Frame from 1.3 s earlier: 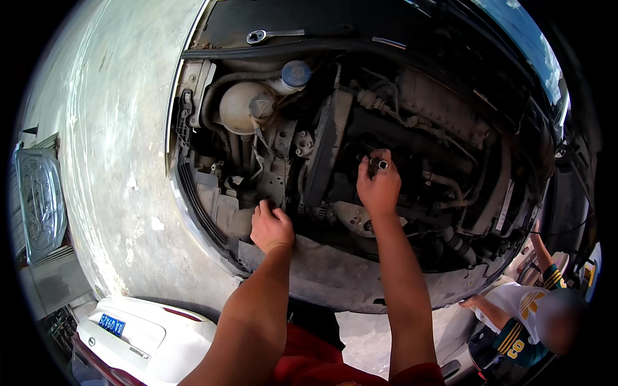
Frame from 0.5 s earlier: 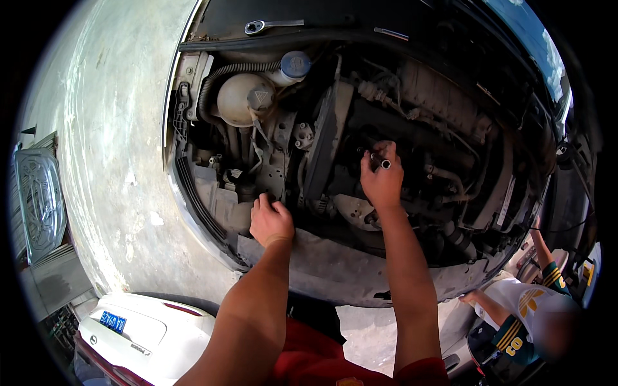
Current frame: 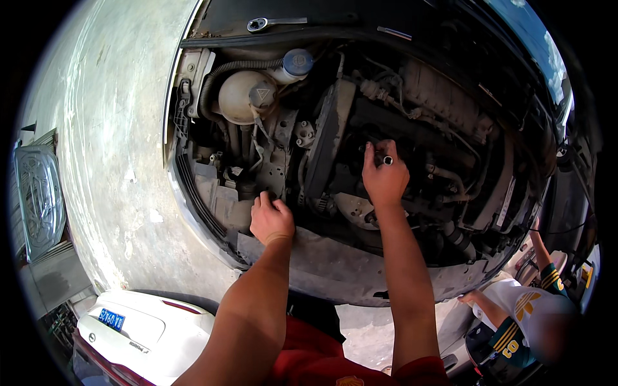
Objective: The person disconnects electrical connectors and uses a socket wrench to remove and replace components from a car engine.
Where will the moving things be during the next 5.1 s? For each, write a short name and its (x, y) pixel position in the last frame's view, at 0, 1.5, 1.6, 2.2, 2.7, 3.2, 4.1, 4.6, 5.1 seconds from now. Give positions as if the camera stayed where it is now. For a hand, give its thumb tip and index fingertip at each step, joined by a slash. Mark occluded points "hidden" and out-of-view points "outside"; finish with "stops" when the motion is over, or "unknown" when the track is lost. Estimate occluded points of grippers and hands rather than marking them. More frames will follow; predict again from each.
chrome spark plug socket with extension bar: (387, 160) (383, 157) (385, 159) (384, 163) (388, 157) (390, 156) (388, 162) (356, 148) (344, 138)
left hand: (274, 201)/(268, 197) (275, 200)/(269, 197) (275, 200)/(269, 197) (275, 200)/(270, 198) (276, 200)/(270, 199) (275, 201)/(269, 198) (276, 201)/(271, 199) (261, 194)/(251, 187) (258, 188)/(246, 179)
right hand: (371, 146)/(379, 146) (370, 145)/(376, 148) (370, 145)/(377, 147) (369, 148)/(378, 147) (371, 145)/(381, 145) (371, 148)/(377, 146) (371, 147)/(378, 147) (358, 139)/(365, 138) (343, 143)/(363, 126)

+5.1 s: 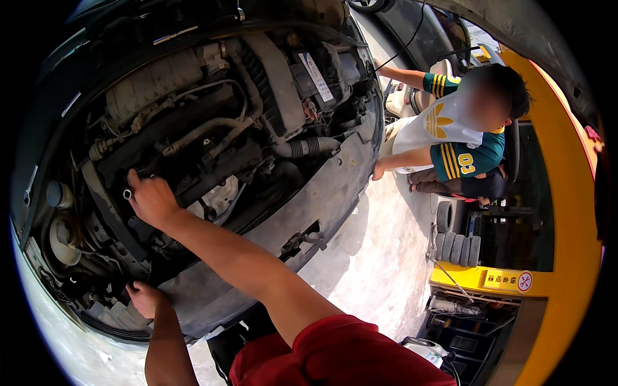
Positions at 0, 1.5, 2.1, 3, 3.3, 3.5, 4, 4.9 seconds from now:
chrome spark plug socket with extension bar: (128, 194) (132, 195) (135, 191) (162, 179) (157, 177) (152, 174) (156, 172) (183, 180)
left hand: (133, 282)/(126, 283) (134, 283)/(128, 283) (137, 285)/(135, 285) (145, 279)/(146, 281) stops
right hand: (131, 197)/(131, 170) (138, 200)/(139, 190) (132, 190)/(135, 180) (142, 184)/(145, 176) (145, 186)/(147, 178) (136, 183)/(141, 177) (140, 182)/(142, 175) (169, 183)/(170, 180)

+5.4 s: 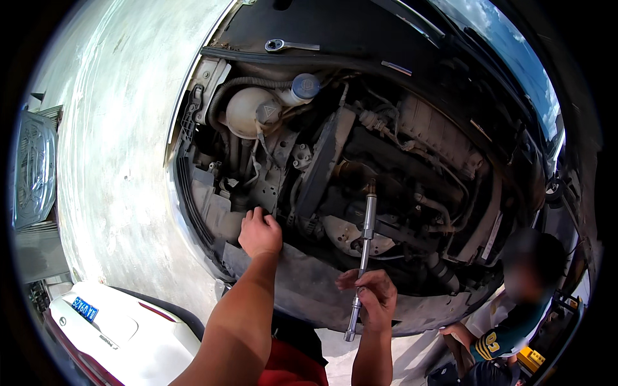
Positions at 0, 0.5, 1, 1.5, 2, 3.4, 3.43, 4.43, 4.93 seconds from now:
chrome spark plug socket with extension bar: (365, 256) (347, 265) (342, 264) (335, 268) (318, 266) (304, 275) (305, 276) (327, 272) (378, 176)
left hand: (266, 216)/(262, 217) (265, 216)/(261, 217) (264, 215)/(261, 216) (264, 216)/(260, 216) (258, 213)/(254, 211) (266, 219)/(261, 219) (266, 219)/(261, 219) (331, 239)/(336, 230) (396, 127)/(393, 135)
right hand: (364, 289)/(357, 276) (339, 293)/(334, 274) (329, 298)/(335, 277) (324, 300)/(333, 278) (313, 290)/(326, 271) (305, 287)/(290, 284) (304, 289)/(289, 285) (316, 292)/(321, 285) (365, 198)/(361, 198)

